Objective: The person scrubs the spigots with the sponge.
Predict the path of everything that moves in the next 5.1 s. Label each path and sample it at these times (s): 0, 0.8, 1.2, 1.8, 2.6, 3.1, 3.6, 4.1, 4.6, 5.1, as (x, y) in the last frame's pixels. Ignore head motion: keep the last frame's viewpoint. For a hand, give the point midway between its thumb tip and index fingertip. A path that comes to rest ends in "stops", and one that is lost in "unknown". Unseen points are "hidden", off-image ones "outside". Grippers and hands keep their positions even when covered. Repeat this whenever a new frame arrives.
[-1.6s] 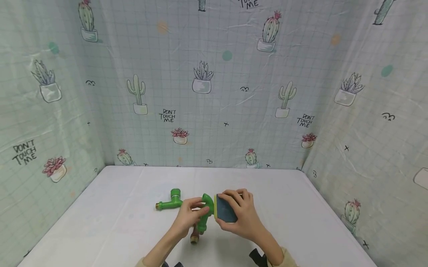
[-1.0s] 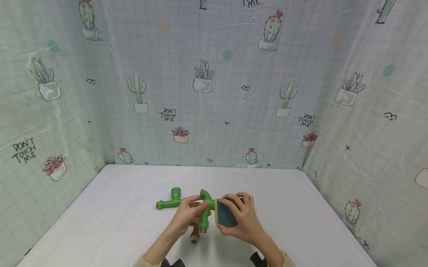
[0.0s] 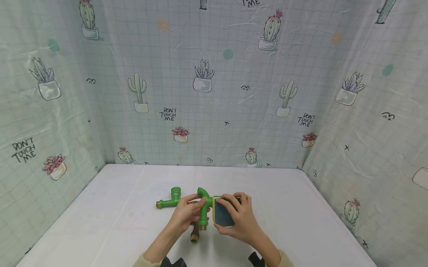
green spigot: (206, 205) (209, 208) (214, 219) (213, 217) (213, 216) (212, 216) (212, 213) (214, 212) (216, 211) (219, 213)
yellow and dark green sponge: (223, 212) (231, 202) (228, 203) (232, 199) (233, 197) (225, 200) (236, 197) (228, 199) (237, 194) (234, 197)
left hand: (204, 197) (207, 203) (215, 210) (216, 214) (215, 210) (214, 208) (213, 208) (217, 209) stops
right hand: (214, 213) (224, 200) (219, 201) (225, 198) (225, 195) (217, 198) (227, 195) (221, 198) (228, 193) (226, 197)

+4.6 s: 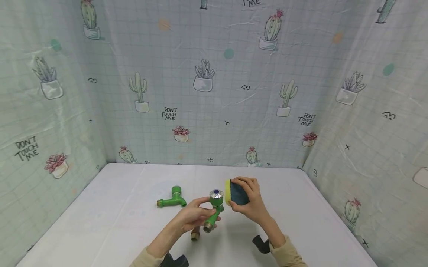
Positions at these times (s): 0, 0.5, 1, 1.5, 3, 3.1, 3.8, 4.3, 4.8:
green spigot: (216, 210) (220, 211) (216, 204) (211, 198) (165, 219) stops
yellow and dark green sponge: (237, 193) (234, 196) (244, 199) (254, 203) hidden (253, 208) stops
left hand: (216, 206) (218, 206) (211, 200) (206, 189) (159, 210) (160, 210) (160, 203) (159, 203) (164, 197)
right hand: (228, 192) (226, 196) (236, 198) (246, 201) unknown

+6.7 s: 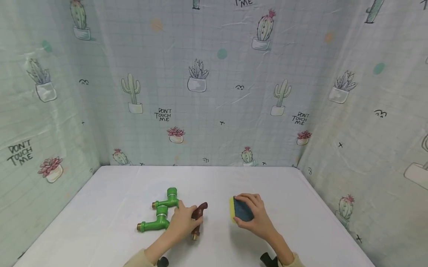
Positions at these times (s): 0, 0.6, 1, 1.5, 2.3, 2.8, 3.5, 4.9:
brown spigot: (197, 216) (211, 213) (210, 216) (206, 218) (207, 204) (204, 203) (208, 210) (206, 214)
yellow and dark green sponge: (241, 210) (227, 211) (224, 211) (220, 214) (217, 218) (218, 215) (223, 208) (219, 213)
left hand: (198, 215) (206, 208) (204, 204) (206, 213) (205, 203) (202, 199) (200, 198) (199, 201)
right hand: (233, 208) (219, 210) (216, 210) (211, 213) (208, 218) (209, 215) (213, 207) (210, 212)

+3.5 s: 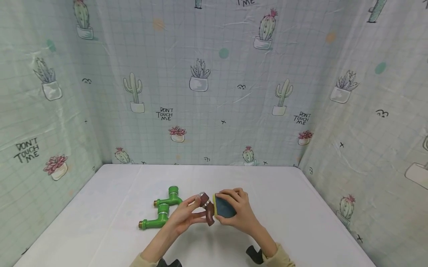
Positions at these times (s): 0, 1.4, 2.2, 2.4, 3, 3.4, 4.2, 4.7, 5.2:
brown spigot: (209, 208) (207, 212) (208, 211) (208, 210) (210, 206) (211, 207) (206, 209) (208, 219) (216, 213)
yellow and dark green sponge: (224, 207) (220, 211) (226, 207) (224, 209) (235, 203) (234, 202) (222, 211) (222, 212) (231, 206)
left hand: (201, 196) (200, 200) (199, 199) (200, 199) (199, 196) (201, 196) (208, 205) stops
right hand: (214, 206) (211, 210) (217, 206) (215, 208) (228, 200) (226, 201) (212, 211) (214, 213) (221, 206)

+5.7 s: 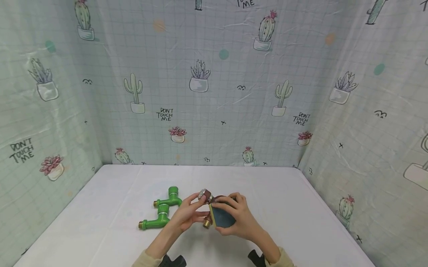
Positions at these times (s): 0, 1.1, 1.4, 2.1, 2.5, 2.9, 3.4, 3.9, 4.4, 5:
yellow and dark green sponge: (221, 216) (220, 218) (230, 208) (227, 210) (230, 206) (226, 206) (235, 200) (234, 197) (233, 197) (222, 202)
right hand: (212, 218) (211, 219) (221, 208) (218, 212) (220, 206) (216, 206) (226, 200) (224, 196) (223, 197) (211, 206)

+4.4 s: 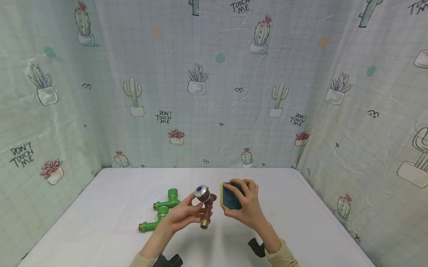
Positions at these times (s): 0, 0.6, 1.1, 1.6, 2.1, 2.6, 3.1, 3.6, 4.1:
yellow and dark green sponge: (231, 197) (220, 202) (222, 200) (222, 194) (226, 204) (228, 202) (227, 203) (225, 202) (226, 210)
right hand: (221, 196) (209, 206) (211, 202) (212, 196) (215, 210) (218, 207) (215, 206) (214, 204) (216, 213)

